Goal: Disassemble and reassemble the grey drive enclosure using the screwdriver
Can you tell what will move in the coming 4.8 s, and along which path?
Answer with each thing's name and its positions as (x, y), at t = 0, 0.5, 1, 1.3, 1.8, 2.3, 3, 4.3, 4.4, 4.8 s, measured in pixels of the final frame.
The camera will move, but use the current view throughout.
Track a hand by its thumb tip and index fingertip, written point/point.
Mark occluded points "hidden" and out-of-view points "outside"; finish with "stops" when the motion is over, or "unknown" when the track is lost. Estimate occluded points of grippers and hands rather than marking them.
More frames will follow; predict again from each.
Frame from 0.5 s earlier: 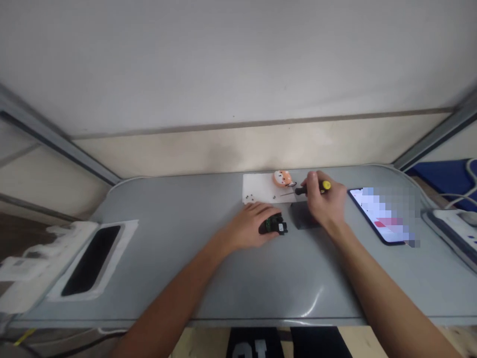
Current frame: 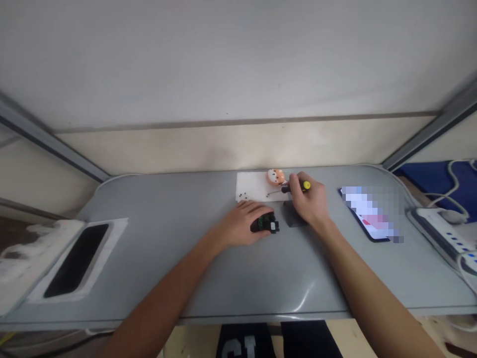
black and yellow screwdriver: (288, 189) (303, 187) (311, 188) (307, 192) (304, 194) (302, 195) (302, 194) (288, 197) stops
tiny black screw: (268, 195) (274, 192) (272, 200) (270, 205) (267, 213) (267, 215) (267, 213) hidden hidden hidden
left hand: (270, 232)/(276, 214) (270, 231)/(276, 214) (269, 229)/(273, 213) (269, 230)/(273, 213) (269, 219)/(269, 214) (267, 217)/(267, 217) (265, 214)/(266, 216) (267, 231)/(276, 212) stops
right hand: (292, 176)/(291, 190) (313, 170)/(301, 184) (326, 166)/(309, 186) (320, 167)/(306, 189) (318, 168)/(304, 190) (314, 169)/(302, 191) (314, 169)/(302, 191) (285, 182)/(285, 189) (285, 183)/(285, 190) (283, 185)/(283, 192)

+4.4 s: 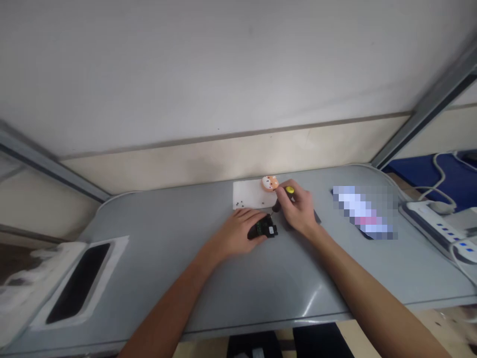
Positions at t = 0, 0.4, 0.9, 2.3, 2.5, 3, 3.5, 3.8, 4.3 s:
left hand: (265, 237)/(272, 217) (265, 237)/(271, 218) (265, 238)/(267, 224) stops
right hand: (276, 189)/(278, 196) (275, 191)/(277, 198) (271, 190)/(281, 200) (280, 183)/(282, 192) (289, 174)/(275, 183) (290, 175)/(276, 185) (289, 173)/(277, 186) (281, 182)/(285, 192) (284, 177)/(282, 188)

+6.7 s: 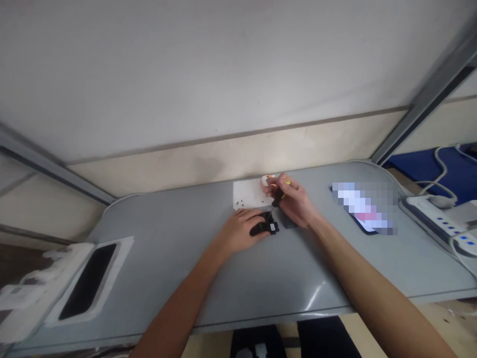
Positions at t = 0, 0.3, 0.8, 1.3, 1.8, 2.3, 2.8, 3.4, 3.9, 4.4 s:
black and yellow screwdriver: (279, 196) (281, 190) (279, 193) (287, 185) (284, 187) (277, 190) stops
left hand: (268, 232)/(267, 225) (269, 232)/(267, 224) (270, 232)/(270, 223) (267, 230)/(268, 223) (245, 207)/(247, 206) (248, 210)/(248, 207) (249, 210)/(250, 211) stops
right hand: (280, 177)/(280, 186) (289, 169)/(277, 182) (281, 176)/(275, 182) (290, 169)/(292, 182) (284, 174)/(289, 184) (285, 172)/(283, 184) stops

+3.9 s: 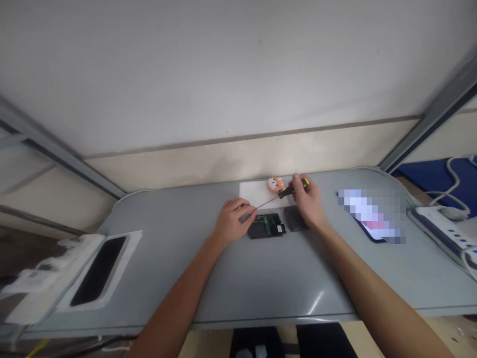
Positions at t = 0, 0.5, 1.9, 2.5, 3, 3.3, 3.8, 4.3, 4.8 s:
black and yellow screwdriver: (285, 192) (285, 192) (268, 199) stops
tiny black screw: (256, 209) (255, 209) (253, 218) hidden hidden hidden hidden hidden hidden
right hand: (295, 174)/(289, 187) (294, 174)/(291, 187) (263, 195)/(267, 188) (260, 198)/(265, 190) (259, 198)/(264, 190) (259, 199)/(264, 191) (260, 198)/(265, 191) stops

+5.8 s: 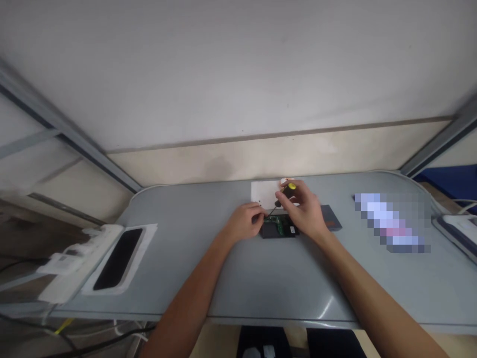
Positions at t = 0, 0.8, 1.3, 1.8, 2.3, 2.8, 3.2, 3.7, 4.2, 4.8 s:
right hand: (278, 195)/(282, 188) (278, 195)/(282, 189) (270, 182)/(271, 180) (276, 180)/(282, 187) (288, 172)/(283, 183) (289, 171)/(278, 181) (289, 171)/(283, 183) (289, 169)/(282, 179) (290, 171)/(279, 184) (284, 175)/(278, 182)

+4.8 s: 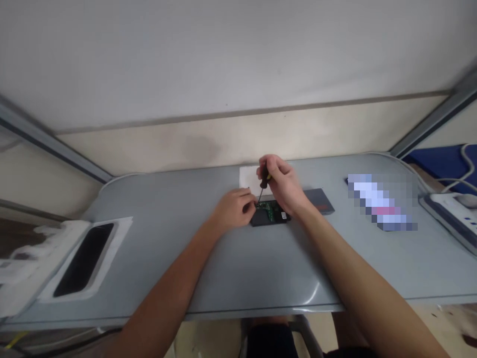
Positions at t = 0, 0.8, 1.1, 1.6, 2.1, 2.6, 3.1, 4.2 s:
black and yellow screwdriver: (264, 180) (271, 175) (270, 185) (274, 186) (273, 185) (271, 184) (275, 184) (273, 175)
right hand: (274, 155)/(267, 165) (282, 152)/(267, 163) (269, 160)/(276, 173) (278, 156)/(279, 172) (275, 159)/(278, 170) (269, 162)/(274, 173) (279, 156)/(277, 171) (284, 152)/(272, 162)

